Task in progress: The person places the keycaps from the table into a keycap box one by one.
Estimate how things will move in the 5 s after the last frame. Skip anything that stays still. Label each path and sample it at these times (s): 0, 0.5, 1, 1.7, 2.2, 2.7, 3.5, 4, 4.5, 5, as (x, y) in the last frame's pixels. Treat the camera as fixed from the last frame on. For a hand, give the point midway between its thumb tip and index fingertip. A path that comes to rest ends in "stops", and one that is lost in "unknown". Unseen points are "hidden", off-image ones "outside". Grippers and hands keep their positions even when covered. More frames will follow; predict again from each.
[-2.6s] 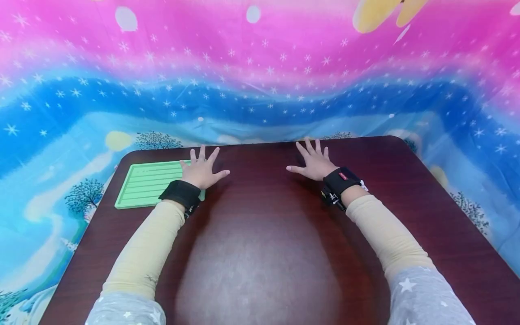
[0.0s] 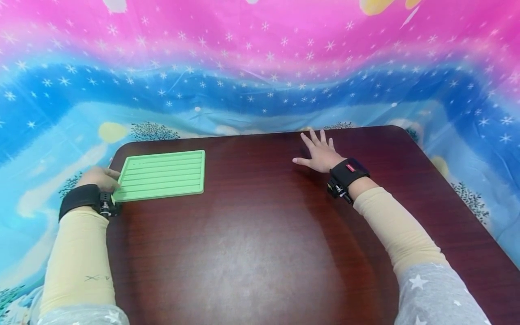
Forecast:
green ridged keycap tray: hidden hidden (164, 176) (174, 177) (182, 178) (192, 179) (205, 180) (212, 182) (216, 182) (219, 182)

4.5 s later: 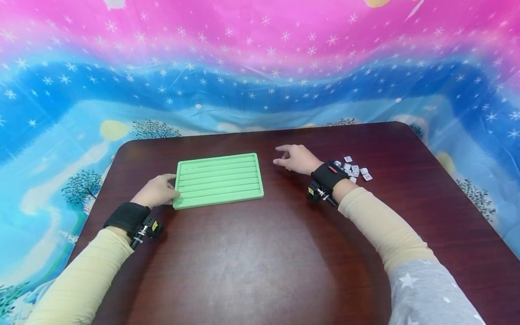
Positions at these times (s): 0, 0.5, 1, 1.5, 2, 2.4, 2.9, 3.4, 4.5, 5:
green ridged keycap tray: (218, 180) (220, 180) (222, 180) (224, 180) (232, 182) (237, 183) (243, 186) (247, 187) (257, 191) (262, 194)
left hand: (178, 185) (181, 184) (182, 183) (185, 184) (192, 185) (198, 186) (204, 188) (206, 189) (217, 193) (221, 196)
right hand: (278, 155) (266, 168) (262, 171) (265, 173) (272, 174) (278, 176) (286, 180) (289, 182) (299, 185) (304, 188)

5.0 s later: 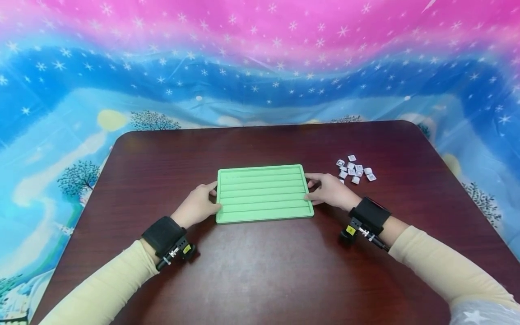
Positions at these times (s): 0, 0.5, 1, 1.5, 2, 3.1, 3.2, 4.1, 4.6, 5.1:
green ridged keycap tray: (262, 192) (267, 196) (269, 200) stops
small white keycap: (356, 180) (356, 180) (356, 180) (356, 180) (356, 180) (356, 180) (356, 180) (354, 182) (352, 179) (338, 179)
left hand: (220, 193) (223, 197) (227, 201) stops
right hand: (307, 187) (311, 190) (315, 192) (317, 194) (316, 193) (358, 180) (359, 181) (357, 184) (354, 181) (341, 181)

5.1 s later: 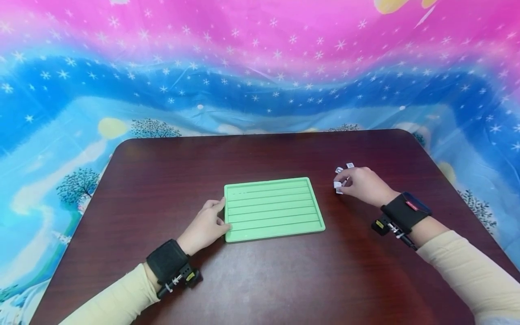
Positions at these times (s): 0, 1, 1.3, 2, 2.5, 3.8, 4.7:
small white keycap: (337, 185) (312, 193) (305, 194) (289, 195) (282, 197) (257, 200) (238, 201)
right hand: (340, 187) (314, 196) (307, 198) (292, 199) (285, 201) (258, 202) (239, 203)

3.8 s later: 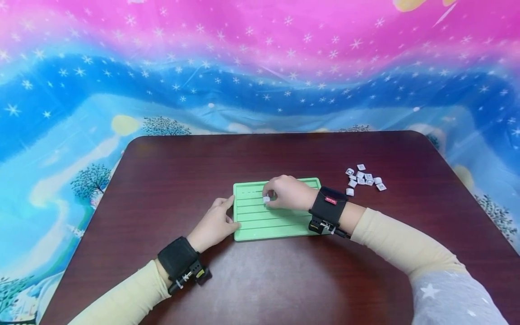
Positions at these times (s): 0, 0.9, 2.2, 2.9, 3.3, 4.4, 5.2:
small white keycap: (266, 200) (248, 200) (240, 201) stops
right hand: (268, 202) (249, 202) (240, 203) (241, 203) (249, 197) (324, 178) (348, 196)

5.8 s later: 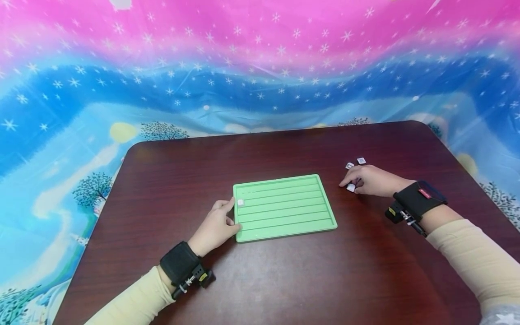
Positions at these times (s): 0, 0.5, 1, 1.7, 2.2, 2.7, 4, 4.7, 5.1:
small white keycap: (351, 188) (349, 187) (347, 187) (337, 184) (328, 185) (318, 187) (298, 194) (296, 192) (292, 192)
right hand: (351, 189) (350, 190) (349, 189) (339, 187) (331, 188) (320, 192) (300, 199) (298, 199) (295, 196)

